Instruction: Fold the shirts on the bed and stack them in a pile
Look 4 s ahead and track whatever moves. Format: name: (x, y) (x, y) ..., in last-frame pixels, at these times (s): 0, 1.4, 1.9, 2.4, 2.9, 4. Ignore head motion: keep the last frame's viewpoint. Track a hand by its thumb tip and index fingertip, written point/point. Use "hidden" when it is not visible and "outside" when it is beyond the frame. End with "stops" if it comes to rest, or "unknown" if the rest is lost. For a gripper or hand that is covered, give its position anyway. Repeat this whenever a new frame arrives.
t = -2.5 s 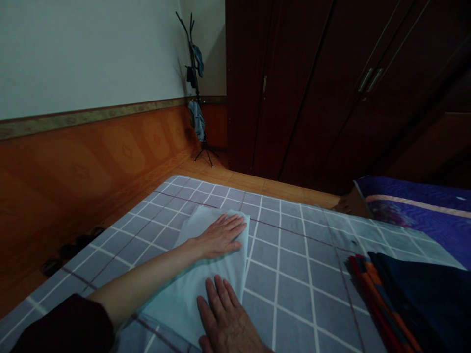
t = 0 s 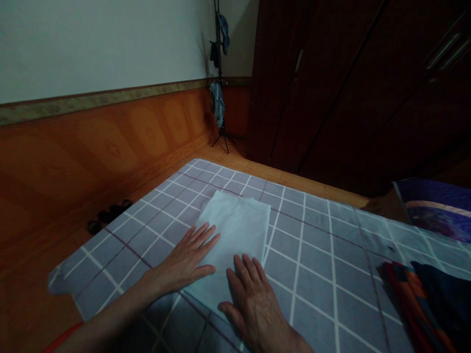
light grey shirt: (228, 245) (226, 246) (221, 251) (223, 246) (220, 246) (218, 251)
left hand: (213, 270)/(221, 238) (197, 271)/(202, 242) (206, 283)/(213, 247) (209, 289)/(219, 253) (209, 290)/(219, 254) (191, 247)/(183, 249)
right hand: (227, 304)/(226, 272) (209, 282)/(221, 242) (235, 266)/(241, 238) (239, 234)/(251, 216) (201, 221)/(208, 203) (253, 304)/(256, 311)

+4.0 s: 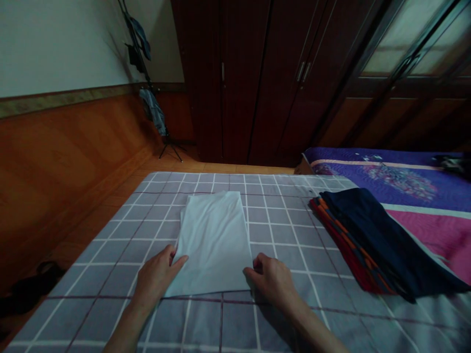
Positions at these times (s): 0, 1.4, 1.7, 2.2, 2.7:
light grey shirt: (213, 242) (306, 291) (302, 292) (294, 287) (321, 294)
left hand: (184, 255)/(176, 262) outside (257, 231)/(253, 225) (267, 237)/(263, 237) unknown
right hand: (252, 266)/(255, 270) (368, 278)/(366, 275) (359, 289)/(353, 291) (352, 293)/(353, 306) (384, 300)/(363, 292)

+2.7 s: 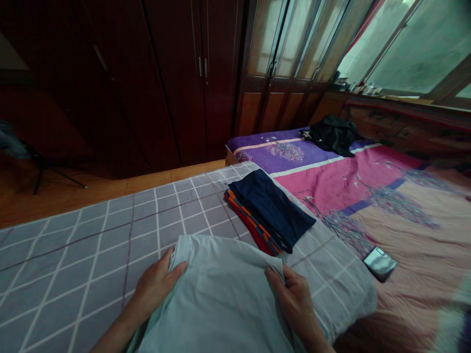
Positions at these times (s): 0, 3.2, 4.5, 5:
light grey shirt: (224, 296) (273, 194) (272, 204) (270, 203)
right hand: (267, 269)/(259, 266) (311, 210)/(314, 200) (309, 217)/(309, 220) (306, 206)/(304, 210)

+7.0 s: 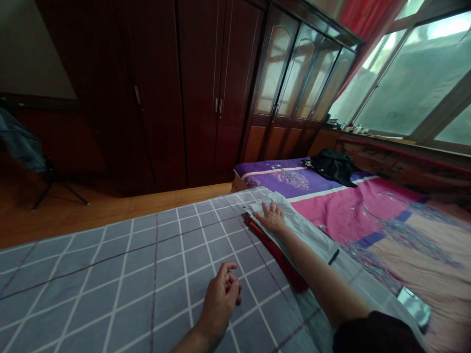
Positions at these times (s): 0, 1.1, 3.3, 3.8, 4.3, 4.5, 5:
light grey shirt: (293, 226) (293, 226) (291, 233) (292, 234) (225, 212) (185, 215) outside
red shirt: (280, 262) (280, 262) (280, 263) (281, 271) (231, 306) (183, 314) (54, 289)
orange and blue striped shirt: (256, 227) (256, 227) (278, 255) hidden hidden hidden outside
navy blue shirt: (333, 258) (333, 258) (329, 279) (325, 281) (228, 309) (165, 332) outside
left hand: (237, 278)/(238, 270) (276, 256)/(296, 233) unknown
right hand: (255, 213)/(264, 202) (279, 225)/(281, 214) (301, 228)/(304, 236) (303, 225)/(302, 228) (232, 193)/(231, 189) (201, 191)/(197, 192) outside

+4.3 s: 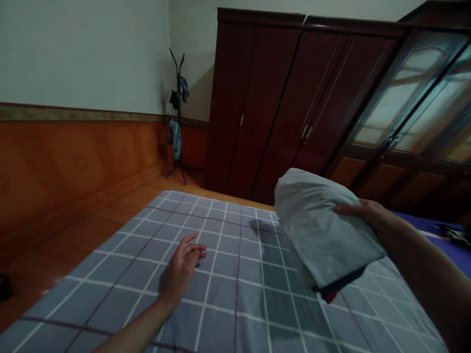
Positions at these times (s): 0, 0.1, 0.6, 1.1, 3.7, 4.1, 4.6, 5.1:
light grey shirt: (324, 224) (291, 210) (169, 274) (177, 294) (220, 280) stops
red shirt: (329, 295) (283, 275) (197, 221) (190, 242) (178, 247) (177, 246) (121, 259) outside
orange and blue striped shirt: hidden hidden (158, 220) (155, 256) (230, 232) stops
navy blue shirt: (342, 281) (298, 262) (197, 275) (186, 284) (210, 275) stops
left hand: (198, 247)/(196, 236) (185, 238)/(182, 229) (141, 227)/(150, 220) (150, 227)/(149, 223) (196, 213)/(194, 210) (193, 205)/(187, 206) unknown
right hand: (333, 211)/(331, 208) (304, 198)/(299, 199) (164, 243)/(164, 228) (221, 231)/(216, 233) (232, 224)/(223, 224) stops

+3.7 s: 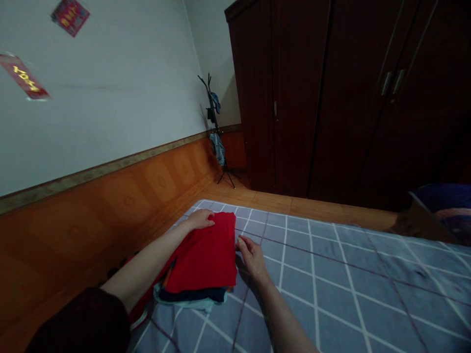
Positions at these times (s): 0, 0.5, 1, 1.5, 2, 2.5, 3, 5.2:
red shirt: (205, 254) (202, 253) (157, 261) (76, 275) (172, 272) (169, 277) (165, 281) (135, 289)
orange and blue striped shirt: (169, 275) (169, 275) (169, 275) (169, 275) (169, 275) (169, 275) (212, 253) (173, 268)
left hand: (214, 223)/(214, 220) (207, 217)/(204, 217) unknown

